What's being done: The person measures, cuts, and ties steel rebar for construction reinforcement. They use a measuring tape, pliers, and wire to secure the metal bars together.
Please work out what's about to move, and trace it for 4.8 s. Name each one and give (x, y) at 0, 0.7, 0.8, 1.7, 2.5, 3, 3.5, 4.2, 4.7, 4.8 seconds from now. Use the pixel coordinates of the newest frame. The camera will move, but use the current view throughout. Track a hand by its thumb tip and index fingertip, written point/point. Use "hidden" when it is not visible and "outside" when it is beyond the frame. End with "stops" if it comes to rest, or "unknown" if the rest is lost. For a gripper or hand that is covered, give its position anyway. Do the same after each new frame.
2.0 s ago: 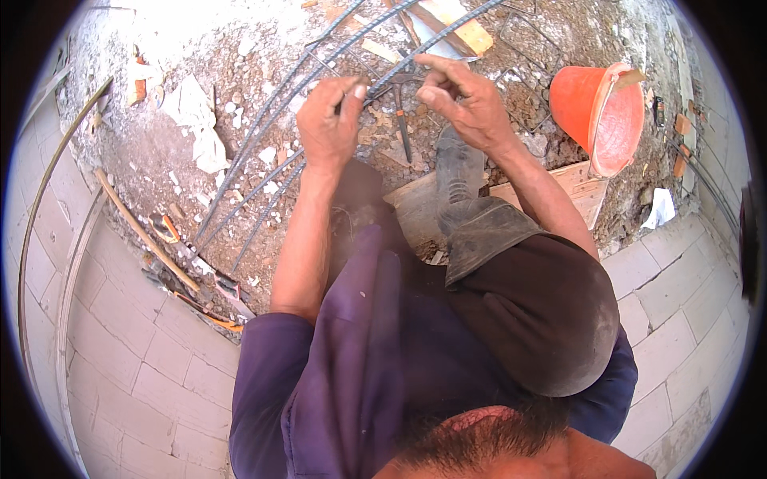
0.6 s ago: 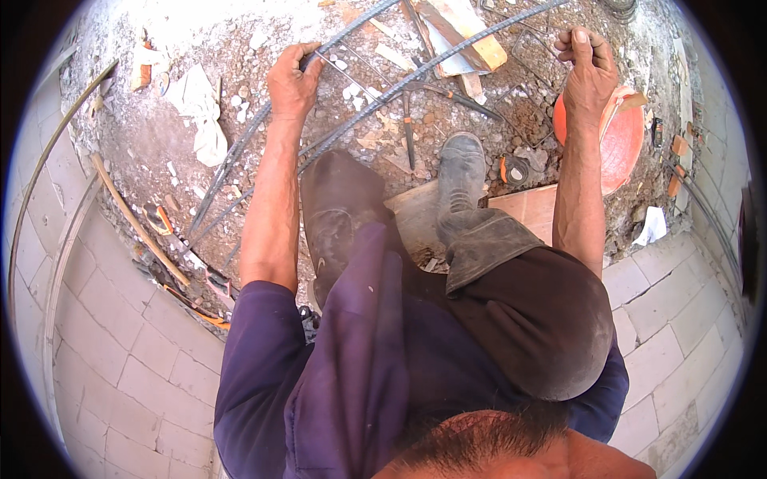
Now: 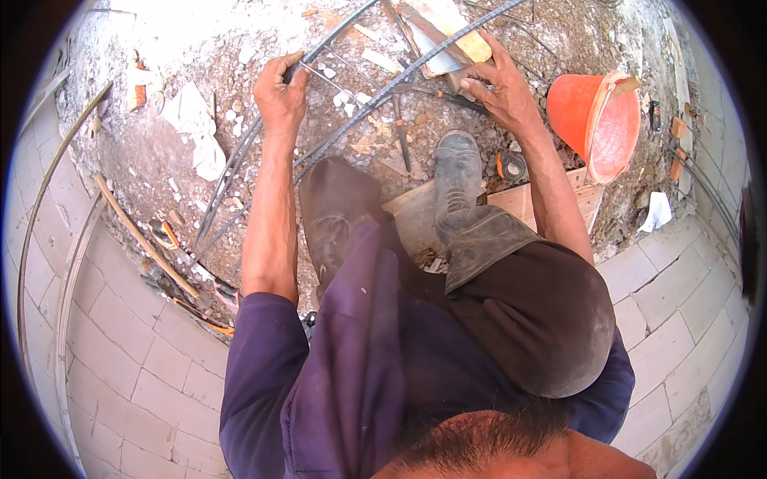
steel rebar cage with stirrup: (336, 86) (335, 90) (336, 90) (329, 89) (349, 85) (344, 82) (352, 81) (349, 79) (354, 75) (354, 75)
left hand: (308, 66)/(302, 53) (300, 75)/(294, 59) (300, 76)/(294, 60) (327, 111)/(319, 98) (321, 62)/(319, 44) (312, 68)/(304, 43) (329, 56)/(327, 40) (320, 75)/(318, 68) (319, 57)/(323, 38) (320, 55)/(325, 37)
right hand: (467, 80)/(468, 72) (489, 59)/(495, 59) (504, 49)/(503, 50) (439, 48)/(468, 43) (503, 18)/(503, 35) (508, 8)/(502, 20) (501, 29)/(496, 27) (572, 28)/(563, 16) (435, 95)/(437, 82) (403, 122)/(409, 98)

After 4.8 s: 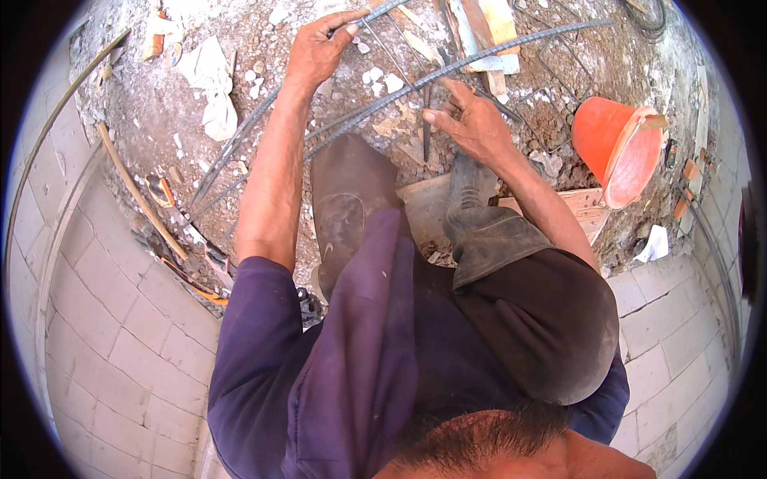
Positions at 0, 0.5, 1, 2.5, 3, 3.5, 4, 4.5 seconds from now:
left hand: (357, 29)/(365, 11) (358, 29)/(363, 13) (347, 33)/(355, 19) (358, 28)/(353, 35) (355, 27)/(350, 35) (355, 28)/(349, 36) stops
right hand: (431, 111)/(441, 88) (402, 96)/(423, 67) (404, 97)/(417, 71) (411, 96)/(421, 68) (406, 96)/(413, 81) (480, 59)/(514, 42) (492, 52)/(510, 34) (495, 99)/(489, 94)

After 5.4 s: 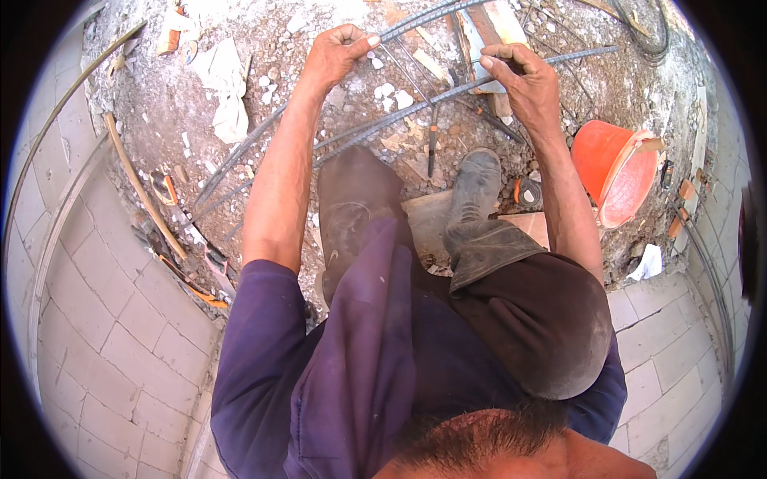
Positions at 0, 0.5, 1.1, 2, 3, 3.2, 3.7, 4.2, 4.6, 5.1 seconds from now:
steel rebar cage with stirrup: (404, 72) (404, 72) (406, 72) (407, 71) (412, 71) (413, 70) (418, 69) stops
short piece of tie wire: (477, 61) (413, 54) (386, 46) (388, 43) (383, 31) (370, 27) (386, 33) hidden hidden hidden
left hand: (379, 40)/(368, 50) (379, 40)/(365, 51) (380, 42)/(371, 50) (383, 40)/(377, 38) (390, 37)/(379, 34) (386, 28)/(364, 22) (391, 40)/(374, 32) (396, 40)/(388, 31) (394, 38)/(387, 29) (397, 41)/(382, 32)
right hand: (486, 58)/(483, 51) (427, 55)/(436, 52) (394, 44)/(397, 46) (400, 51)/(402, 45) (396, 36)/(389, 26) (391, 26)/(387, 18) (383, 24)/(386, 20) (376, 24)/(376, 15) (389, 27)/(389, 12) (386, 26)/(388, 12)

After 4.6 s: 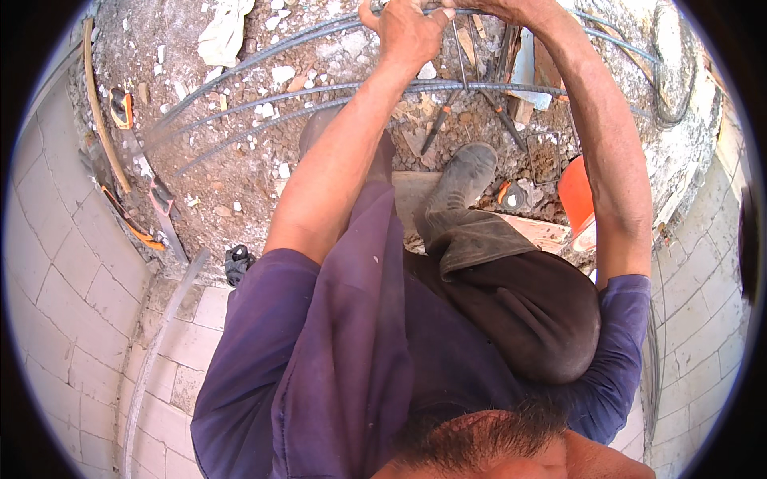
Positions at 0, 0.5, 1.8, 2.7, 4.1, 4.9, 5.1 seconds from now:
steel rebar cage with stirrup: (459, 53) (459, 52) (450, 51) (452, 47) (472, 48) (465, 49) (475, 47)
long-handled pliers: (453, 101) (453, 101) (453, 101) (455, 151) outside outside outside
left hand: (454, 9)/outside (452, 13)/outside (444, 6)/outside (440, 5)/outside (458, 7)/(460, 4) (443, 13)/outside (474, 58)/(455, 33)
right hand: outside outside (486, 106)/(485, 85) (444, 158)/(435, 150) outside outside outside

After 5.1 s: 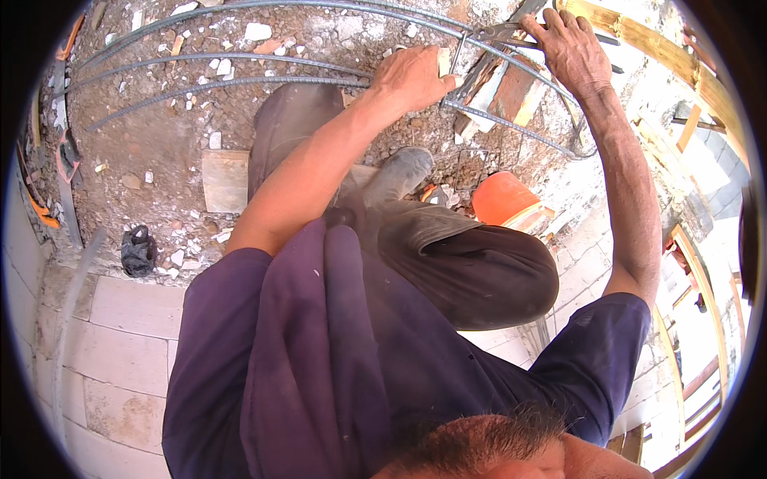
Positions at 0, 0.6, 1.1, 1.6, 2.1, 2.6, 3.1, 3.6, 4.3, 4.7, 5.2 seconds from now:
long-handled pliers: (520, 36) (514, 27) (508, 45) (511, 43) (520, 67) (515, 86) (523, 55) (514, 62) (517, 89) (506, 61) (514, 72)
left hand: (450, 77)/(438, 49) (467, 55)/(462, 28) (469, 55)/(465, 28) (474, 59)/(470, 32) stops
right hand: (547, 32)/(528, 17) (546, 27)/(532, 14) (535, 56)/(535, 49) (548, 55)/(543, 38) (542, 100)/(546, 73) (533, 79)/(515, 110) (549, 70)/(561, 58) (538, 99)/(532, 60) (520, 116)/(516, 109) (521, 91)/(536, 81) (539, 114)/(546, 82)

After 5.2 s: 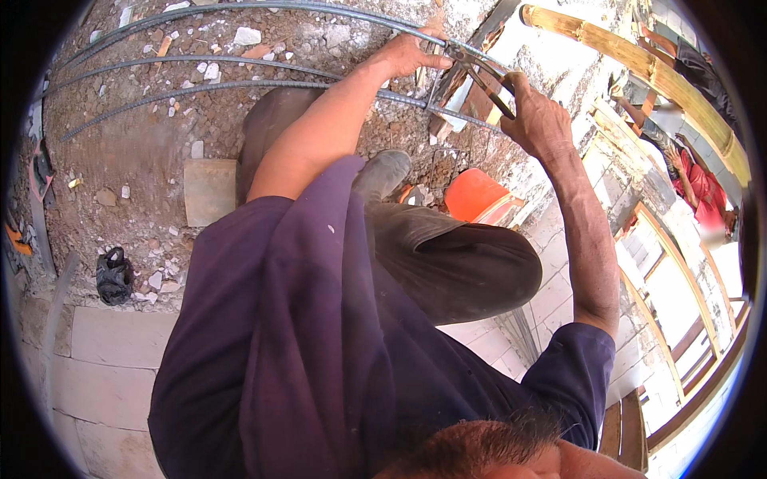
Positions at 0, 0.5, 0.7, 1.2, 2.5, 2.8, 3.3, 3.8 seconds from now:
steel rebar cage with stirrup: (436, 79) (434, 76) (436, 75) (434, 74) (400, 57) (395, 49) (420, 66) (408, 67)
long-handled pliers: (489, 77) (492, 83) (490, 88) (516, 74) (403, 146) (422, 143) stops
left hand: (450, 66)/(445, 41) (447, 65)/(440, 39) (451, 67)/(442, 39) (447, 65)/(440, 39) (402, 86)/(399, 40) (397, 79)/(392, 38) (420, 85)/(431, 36) (398, 78)/(422, 33)
right hand: (511, 112)/(517, 84) (496, 106)/(505, 120) (496, 107)/(498, 111) (519, 98)/(520, 97) (393, 171)/(412, 156) (475, 141)/(497, 135) (543, 106)/(558, 98) (540, 101)/(551, 90)

